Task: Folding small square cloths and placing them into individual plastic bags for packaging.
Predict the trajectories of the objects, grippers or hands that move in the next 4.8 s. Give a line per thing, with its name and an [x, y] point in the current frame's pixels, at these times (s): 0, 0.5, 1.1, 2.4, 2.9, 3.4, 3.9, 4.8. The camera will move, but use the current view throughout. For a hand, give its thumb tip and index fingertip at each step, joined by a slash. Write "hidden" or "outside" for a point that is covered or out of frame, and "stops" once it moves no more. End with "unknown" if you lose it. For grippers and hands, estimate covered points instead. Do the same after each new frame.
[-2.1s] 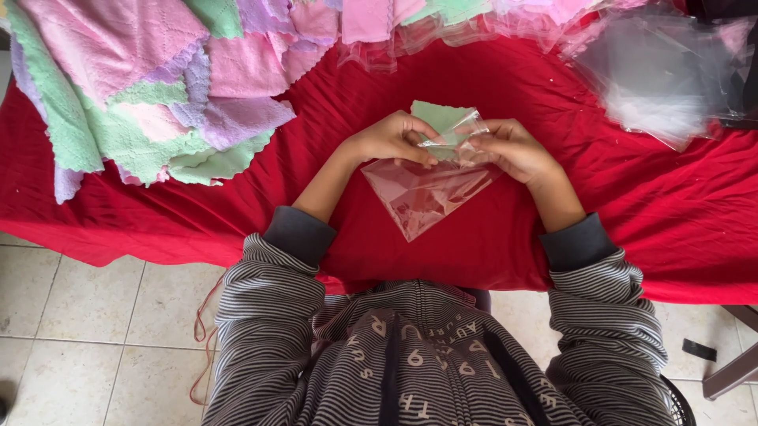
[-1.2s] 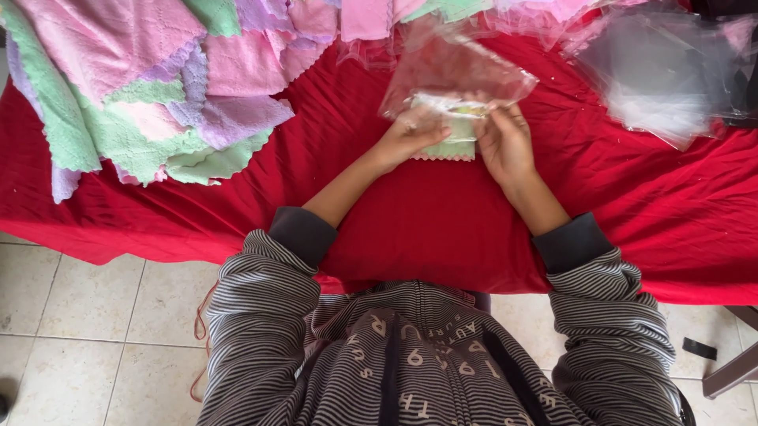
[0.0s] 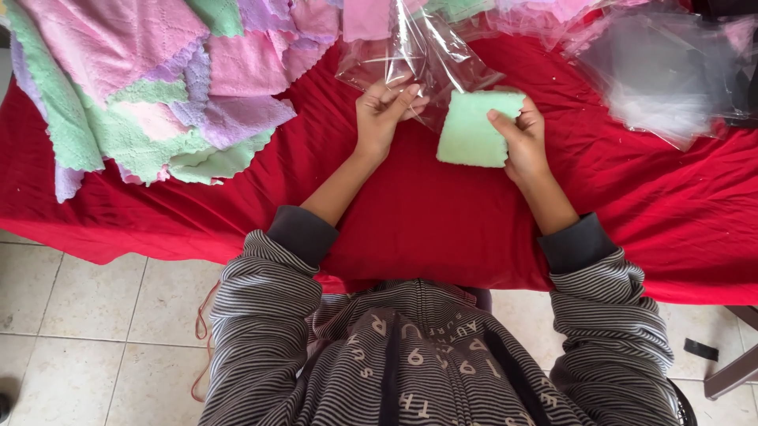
folded mint green cloth: [477, 128] [470, 130] [458, 133] [443, 94] [443, 92] [448, 102] [446, 97] [442, 92]
clear plastic bag: [417, 57] [427, 60] [427, 68] [416, 71] [423, 74] [428, 80] [431, 83] [444, 93]
left hand: [414, 94]/[410, 75] [435, 114]/[435, 82] [447, 124]/[447, 89] [438, 107]/[432, 87] [448, 112]/[442, 92] [450, 124]/[443, 94] [444, 122]/[444, 98] [449, 123]/[451, 109]
right hand: [491, 112]/[498, 97] [484, 113]/[496, 92] [479, 109]/[477, 100] [464, 118]/[465, 120] [466, 117]/[468, 104] [469, 116]/[474, 100] stops

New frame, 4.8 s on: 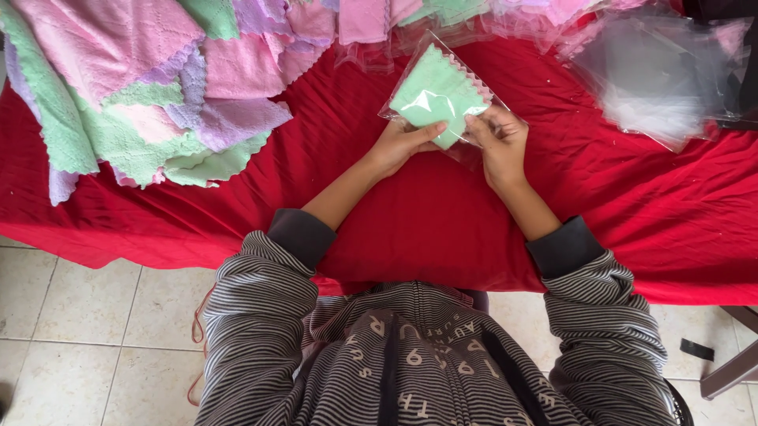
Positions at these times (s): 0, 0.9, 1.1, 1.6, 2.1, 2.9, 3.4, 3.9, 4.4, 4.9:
folded mint green cloth: [439, 95] [452, 107] [448, 104] [447, 104] [453, 91] [383, 13] [345, 23] stops
clear plastic bag: [442, 96] [450, 115] [446, 114] [446, 117] [452, 101] [386, 29] [344, 38] stops
pink and lilac cloth: [116, 41] [116, 41] [116, 41] [116, 41] [116, 41] [116, 41] [116, 41] [126, 33] [296, 72] [431, 130]
left hand: [447, 126]/[449, 111] [440, 133]/[433, 95] [437, 130]/[430, 92] [438, 131]/[433, 97] [436, 122]/[422, 93] [348, 30]/[353, 24] [309, 6]/[314, 5] [185, 14]/outside [302, 24]/[295, 26] [446, 131]/[425, 115]
right hand: [471, 116]/[473, 106] [457, 128]/[463, 108] [451, 137]/[458, 112] [455, 132]/[461, 119] [472, 120]/[478, 108] [472, 123]/[473, 107] [475, 122]/[475, 107] [475, 120]/[473, 106] [459, 133]/[459, 108] [484, 122]/[484, 108]

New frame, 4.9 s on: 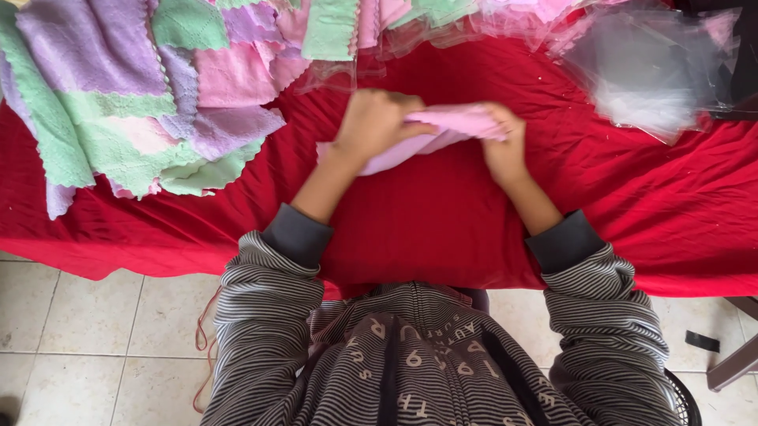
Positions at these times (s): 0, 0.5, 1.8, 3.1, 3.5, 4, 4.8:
pink and lilac cloth: [420, 133] [431, 134] [433, 134] [434, 137] [435, 137] [431, 125] [436, 141]
left hand: [436, 132]/[414, 117] [330, 113]/[324, 106] [430, 146]/[425, 107] [389, 114]/[390, 87] [335, 134]/[369, 118] [358, 131]/[359, 125] [349, 82]/[349, 74]
right hand: [475, 122]/[474, 108] [539, 124]/[543, 116] [451, 131]/[454, 101] [497, 109]/[506, 85] [534, 138]/[528, 91] [520, 121]/[518, 115] [527, 97]/[528, 78]

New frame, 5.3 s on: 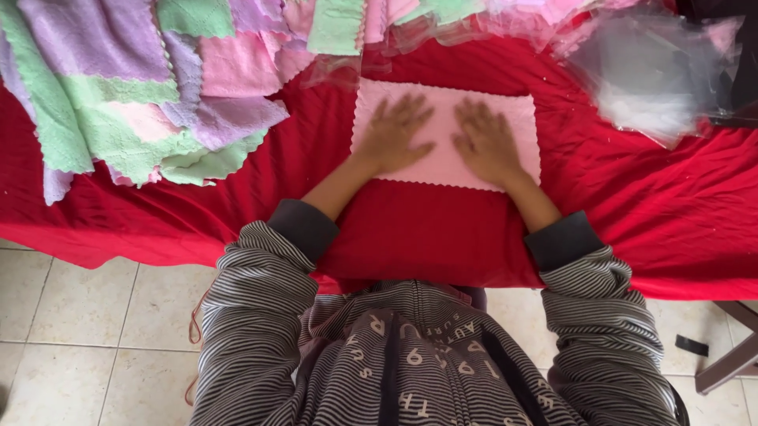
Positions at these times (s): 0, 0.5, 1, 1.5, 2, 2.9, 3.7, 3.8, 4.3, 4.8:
pink and lilac cloth: [445, 136] [449, 137] [445, 133] [442, 136] [441, 136] [470, 136] stops
left hand: [432, 148]/[434, 109] [405, 120]/[388, 87] [433, 145]/[431, 108] [400, 111]/[375, 80] [373, 118]/[375, 101] [439, 138]/[454, 113] [427, 153]/[435, 121] [429, 152]/[437, 119] [427, 175]/[431, 106] [421, 195]/[434, 95]
right hand: [455, 137]/[455, 108] [505, 119]/[524, 94] [446, 145]/[455, 109] [490, 120]/[504, 98] [494, 109]/[492, 97] [452, 127]/[446, 115] [451, 134]/[448, 116] [453, 133]/[448, 115] [465, 131]/[459, 112] [422, 164]/[427, 119]

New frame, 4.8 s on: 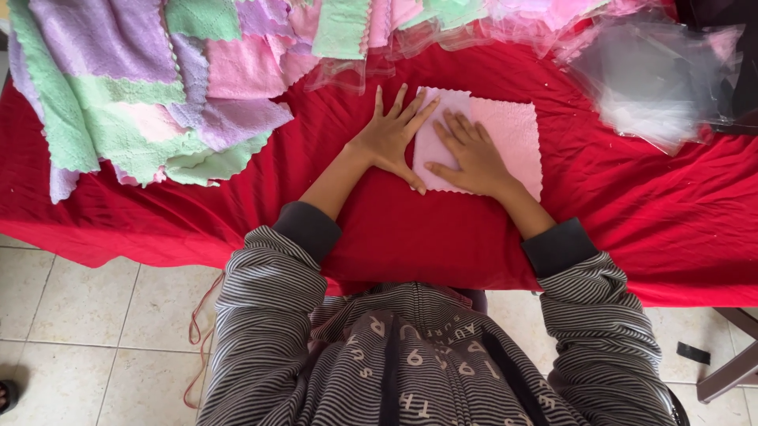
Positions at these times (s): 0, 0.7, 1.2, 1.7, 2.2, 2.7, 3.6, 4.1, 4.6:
pink and lilac cloth: [477, 143] [477, 145] [457, 137] [449, 139] [448, 137] [447, 140] [445, 140] [448, 133] [454, 134]
left hand: [426, 199]/[439, 100] [434, 172]/[437, 102] [461, 146]/[456, 103] [433, 141]/[440, 121] [433, 160]/[447, 130] [433, 188]/[436, 114] [434, 180]/[445, 141] [427, 190]/[439, 148] [433, 144]/[424, 151]
right hand: [427, 168]/[432, 124] [523, 133]/[542, 104] [468, 118]/[480, 82] [458, 129]/[453, 109] [451, 141]/[450, 107] [454, 201]/[455, 117] [487, 168]/[466, 126] [456, 170]/[443, 150] [465, 132]/[466, 122]

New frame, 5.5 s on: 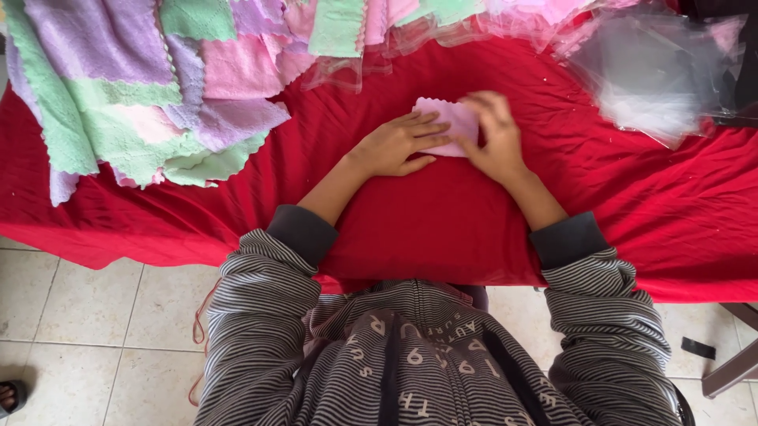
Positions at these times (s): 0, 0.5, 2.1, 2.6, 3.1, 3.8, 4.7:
clear plastic bag: hidden hidden hidden hidden [632, 80] [449, 93] [416, 85]
left hand: [433, 158]/[450, 141] [427, 150]/[444, 123] [441, 161]/[455, 139] [437, 164]/[458, 141] [437, 165]/[456, 141] [448, 134]/[446, 100] [406, 95]/[404, 80]
right hand: [450, 134]/[462, 100] [448, 156]/[445, 111] [450, 145]/[450, 113] [610, 115]/[636, 75] [593, 89]/[592, 93] [450, 132]/[457, 141] [464, 130]/[482, 119]

